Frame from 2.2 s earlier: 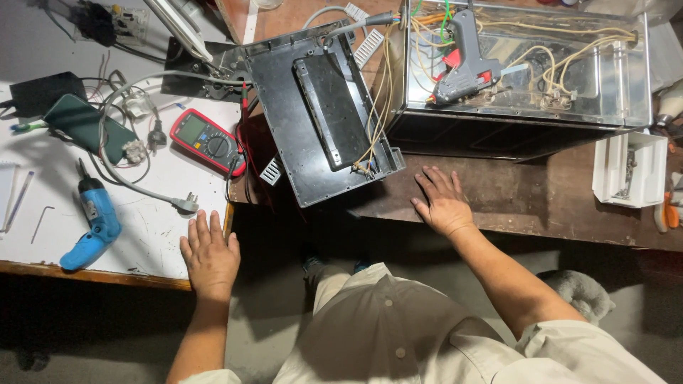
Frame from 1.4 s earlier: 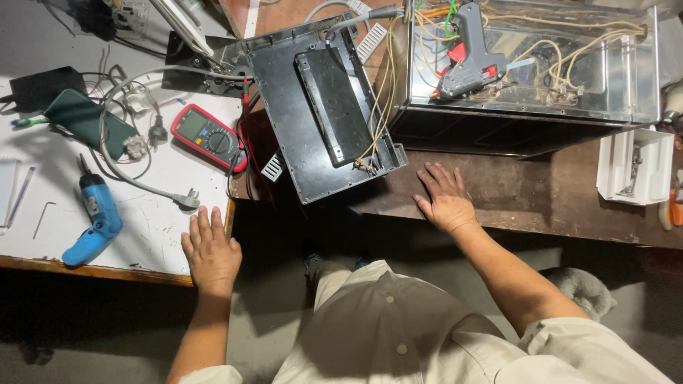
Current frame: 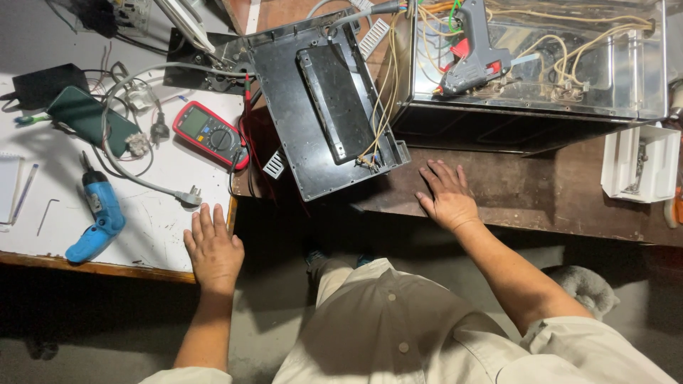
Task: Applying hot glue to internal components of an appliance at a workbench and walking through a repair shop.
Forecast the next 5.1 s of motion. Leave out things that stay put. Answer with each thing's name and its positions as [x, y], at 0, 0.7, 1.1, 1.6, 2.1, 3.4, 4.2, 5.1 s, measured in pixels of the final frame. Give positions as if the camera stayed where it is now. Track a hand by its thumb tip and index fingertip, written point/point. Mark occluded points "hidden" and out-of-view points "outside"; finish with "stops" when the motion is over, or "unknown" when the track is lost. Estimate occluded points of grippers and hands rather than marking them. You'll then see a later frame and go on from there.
gray hot glue gun with red trigger: [478, 60] [478, 60] [478, 60] [478, 60] [478, 60] [515, 55] [459, 226] [482, 192]
left hand: [234, 239]/[217, 206] [235, 238]/[218, 206] [235, 238]/[218, 206] [234, 238]/[217, 206] [235, 239]/[217, 206] [234, 236]/[217, 207] [359, 261]/[396, 207] [271, 109]/[261, 111]
right hand: [416, 196]/[421, 169] [416, 195]/[421, 169] [416, 195]/[421, 169] [415, 196]/[421, 170] [415, 196]/[421, 169] [494, 21]/outside [432, 235]/[437, 183] [455, 210]/[447, 186]

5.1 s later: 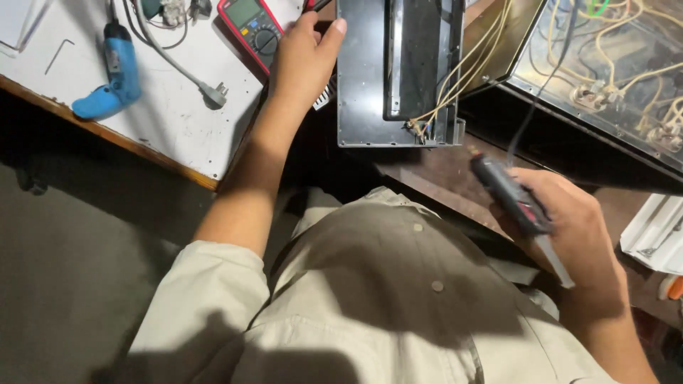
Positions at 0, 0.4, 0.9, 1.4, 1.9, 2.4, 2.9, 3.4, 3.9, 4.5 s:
gray hot glue gun with red trigger: [514, 198] [496, 155] [484, 146] [491, 144] [490, 141] [491, 139] [490, 141] [491, 139] [490, 140] [486, 145]
black plastic appliance panel: [399, 48] [400, 57] [401, 60] [403, 66] stops
left hand: [338, 24]/[323, 22] [345, 18]/[337, 32] [353, 13]/[341, 26] [353, 16]/[344, 36] stops
right hand: [493, 212]/[497, 184] [480, 174]/[496, 194] [461, 156]/[469, 172] [462, 151]/[467, 164] [456, 146]/[472, 165] [455, 145]/[477, 163] [456, 144]/[479, 168] [458, 145]/[479, 164] [454, 145]/[481, 166] [451, 151]/[475, 167]

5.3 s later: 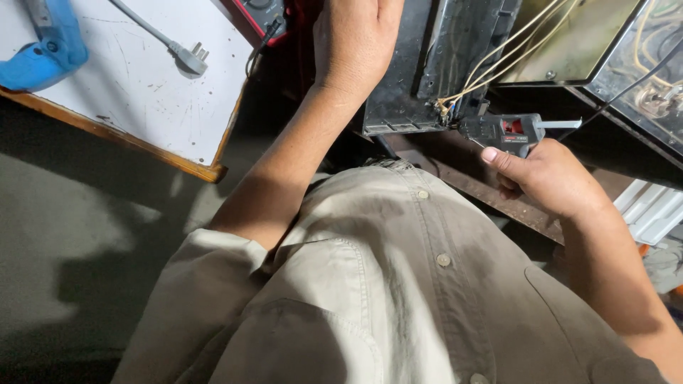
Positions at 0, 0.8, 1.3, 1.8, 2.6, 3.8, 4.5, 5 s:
left hand: outside/[369, 8] outside/[367, 11] outside/[364, 11] outside outside outside/[373, 6] outside/[365, 10] outside/[362, 11]
right hand: [484, 153]/[513, 186] [474, 153]/[500, 195] [476, 158]/[498, 200] [495, 149]/[517, 182] [493, 146]/[518, 172] [490, 153]/[519, 185] stops

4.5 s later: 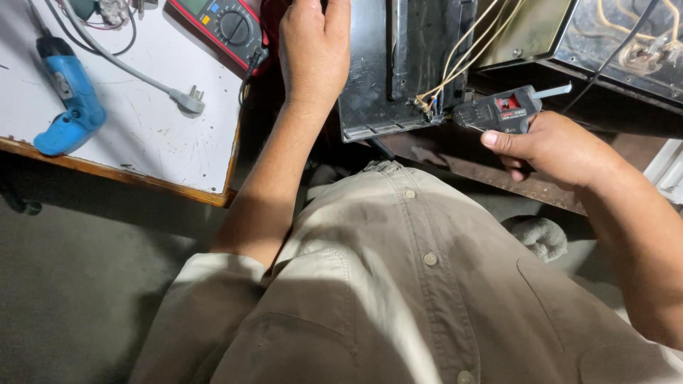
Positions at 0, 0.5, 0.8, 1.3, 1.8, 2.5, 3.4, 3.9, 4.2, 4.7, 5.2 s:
gray hot glue gun with red trigger: [504, 112] [504, 113] [501, 114] [503, 114] [504, 114] [533, 116] [513, 171] [640, 165] outside outside outside
black plastic appliance panel: [404, 47] [404, 47] [404, 48] [404, 48] [405, 46] [405, 44] [399, 30] [403, 21] stops
left hand: outside/[322, 27] outside/[319, 28] outside/[321, 29] outside/[322, 27] outside/[325, 26] outside/[316, 27] outside [336, 89]/[318, 56] [380, 127]/[371, 101] [422, 176]/[416, 153] [468, 174]/[455, 155]
right hand: [483, 140]/[518, 163] [483, 140]/[521, 166] [479, 143]/[515, 168] [480, 142]/[518, 168] [482, 142]/[518, 170] [515, 146]/[507, 154] [528, 192]/[517, 162] unknown

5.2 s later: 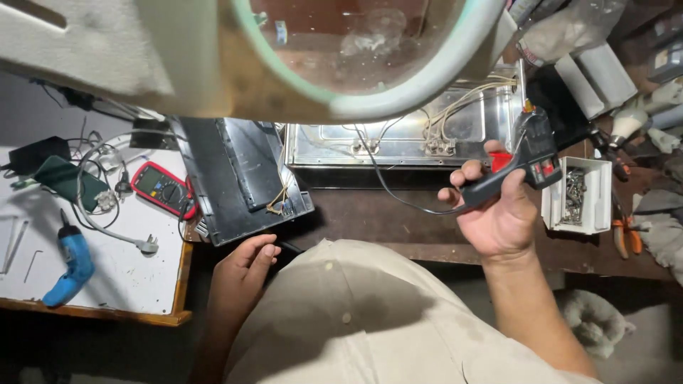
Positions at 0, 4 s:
left hand: [270, 250]/[276, 240] outside
right hand: [518, 175]/[490, 148] [514, 227]/[500, 235]

